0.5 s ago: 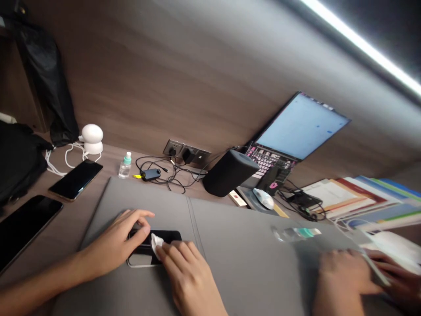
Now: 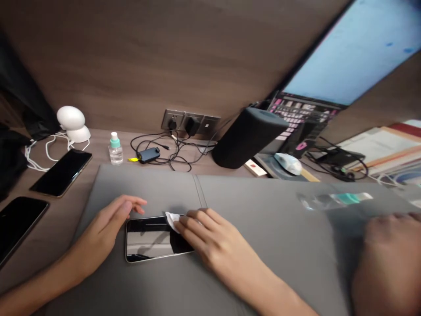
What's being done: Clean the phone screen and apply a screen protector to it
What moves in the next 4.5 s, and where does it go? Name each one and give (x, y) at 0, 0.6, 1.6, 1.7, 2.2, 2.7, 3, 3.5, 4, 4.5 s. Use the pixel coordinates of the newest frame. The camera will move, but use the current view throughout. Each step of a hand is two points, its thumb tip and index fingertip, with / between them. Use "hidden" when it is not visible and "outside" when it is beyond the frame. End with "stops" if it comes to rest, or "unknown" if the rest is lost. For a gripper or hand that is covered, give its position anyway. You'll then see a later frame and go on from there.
white cleaning wipe: (174, 221) (174, 218) (163, 226) (159, 228) (136, 239) (131, 242) (154, 221) (146, 217) (134, 219) (131, 219)
left hand: (129, 202)/(142, 205) (133, 206)/(141, 207) (128, 205)/(130, 216) (124, 201)/(126, 214) (124, 201)/(124, 212) (125, 200)/(126, 207) (125, 203)/(126, 206) (124, 206)/(126, 207) (125, 210)/(129, 212) (120, 209)/(125, 210)
right hand: (183, 233)/(175, 230) (191, 229)/(176, 225) (172, 243)/(168, 242) (168, 246)/(164, 245) (146, 257)/(143, 252) (141, 258)/(139, 257) (157, 239)/(152, 233) (149, 235)/(149, 237) (143, 234)/(144, 241) (142, 234)/(133, 232)

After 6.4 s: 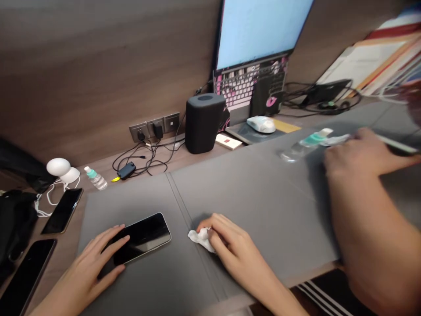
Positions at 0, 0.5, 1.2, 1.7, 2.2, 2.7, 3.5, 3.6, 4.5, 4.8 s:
black smartphone with silver edge: (141, 239) (149, 246) (167, 247) (143, 247) (143, 250) stops
white cleaning wipe: (201, 238) (209, 232) (202, 230) (198, 229) (145, 234) (127, 248) (131, 249) (127, 248) (153, 230) (146, 236)
left hand: (118, 264)/(128, 236) (152, 269)/(136, 248) (161, 277)/(186, 223) (147, 253)/(139, 223) (111, 236)/(128, 229) (105, 247)/(108, 254) (107, 249)/(110, 256) (107, 248)/(111, 256) (113, 215)/(117, 222) (115, 217)/(121, 223)
right hand: (210, 226)/(202, 237) (207, 227)/(202, 228) (213, 227)/(195, 224) (207, 240)/(194, 235) (157, 240)/(149, 243) (131, 255)/(127, 262) (141, 245)/(134, 259) (136, 247)/(131, 261) (151, 228)/(143, 238) (143, 232)/(140, 244)

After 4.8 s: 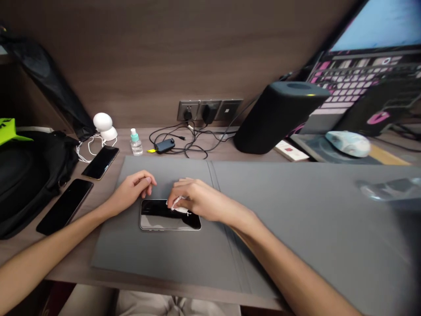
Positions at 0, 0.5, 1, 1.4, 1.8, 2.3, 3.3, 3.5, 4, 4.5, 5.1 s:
white cleaning wipe: (178, 205) (169, 193) (187, 197) (190, 197) (189, 206) (176, 212) (148, 212) (146, 218) (152, 230) (155, 233) (186, 180)
right hand: (175, 202)/(171, 210) (169, 190)/(162, 193) (181, 201)/(176, 200) (184, 201)/(184, 199) (186, 202)/(181, 208) (174, 205)/(170, 213) (155, 211)/(149, 212) (155, 219)/(150, 221) (163, 231)/(156, 236) (161, 231)/(154, 238) (181, 176)/(179, 177)

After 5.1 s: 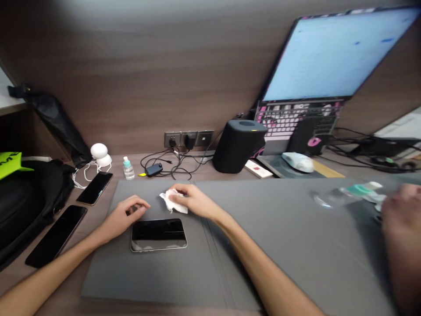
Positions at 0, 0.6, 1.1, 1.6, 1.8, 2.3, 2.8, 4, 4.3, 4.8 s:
white cleaning wipe: (174, 201) (181, 193) stops
left hand: (145, 208)/(149, 210) (148, 238)/(163, 221) (148, 229)/(160, 218) (147, 227)/(165, 218) (148, 228)/(164, 218) (147, 227)/(160, 220) (146, 228)/(157, 222) (148, 228)/(159, 223) (147, 228)/(159, 224) (140, 214)/(150, 211)
right hand: (169, 197)/(168, 199) (182, 178)/(178, 175) (174, 220)/(166, 213) (183, 199)/(186, 209) (205, 195)/(199, 197) (225, 237)/(222, 230) (228, 238)/(228, 243) (190, 231)/(191, 236) (205, 217)/(206, 224) (181, 191)/(182, 194)

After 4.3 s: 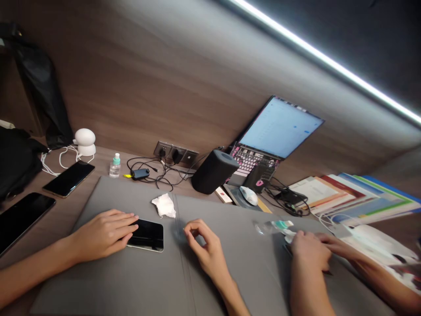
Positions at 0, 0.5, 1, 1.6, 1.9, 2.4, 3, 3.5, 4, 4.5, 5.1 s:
white cleaning wipe: (164, 206) (164, 205) (161, 203) (166, 206) (166, 204) (167, 201) (170, 199) (163, 195) (162, 197) (165, 202) (172, 195)
left hand: (128, 233)/(140, 230) (124, 217)/(134, 215) (158, 191)/(154, 198) (167, 206)/(162, 203) (167, 200)/(163, 201) (171, 195)/(164, 197) (164, 195)/(162, 194) (158, 191)/(160, 190) (162, 192)/(158, 191) (165, 197)/(166, 199) (170, 195)/(169, 193)
right hand: (187, 229)/(185, 236) (165, 200)/(164, 202) (166, 203)/(164, 207) (167, 204)/(166, 206) (167, 202)/(166, 202) (168, 200)/(166, 197) (171, 196)/(169, 196) (169, 195)/(165, 193) (165, 199)/(160, 196) (173, 193)/(164, 194) (175, 193)/(168, 190)

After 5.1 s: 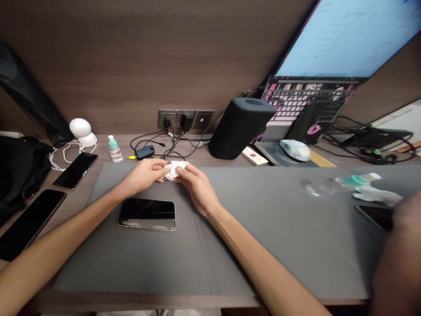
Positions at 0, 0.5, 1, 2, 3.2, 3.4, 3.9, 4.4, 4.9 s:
white cleaning wipe: (175, 170) (176, 172) (181, 172) (168, 175) (173, 175) (175, 175) (165, 173) (173, 172) (172, 172)
left hand: (172, 170)/(173, 168) (171, 167)/(180, 161) (162, 175)/(160, 176) (165, 171)/(165, 166) (170, 175)/(171, 169) (172, 177)/(172, 169) (165, 173)/(158, 173) (159, 167)/(158, 168) (132, 181)/(137, 188)
right hand: (175, 167)/(168, 165) (178, 168)/(178, 166) (181, 168)/(182, 165) (176, 168)/(169, 170) (173, 170)/(173, 168) (171, 174)/(173, 172) (168, 177)/(160, 169) (172, 169)/(171, 171) (174, 174)/(168, 173)

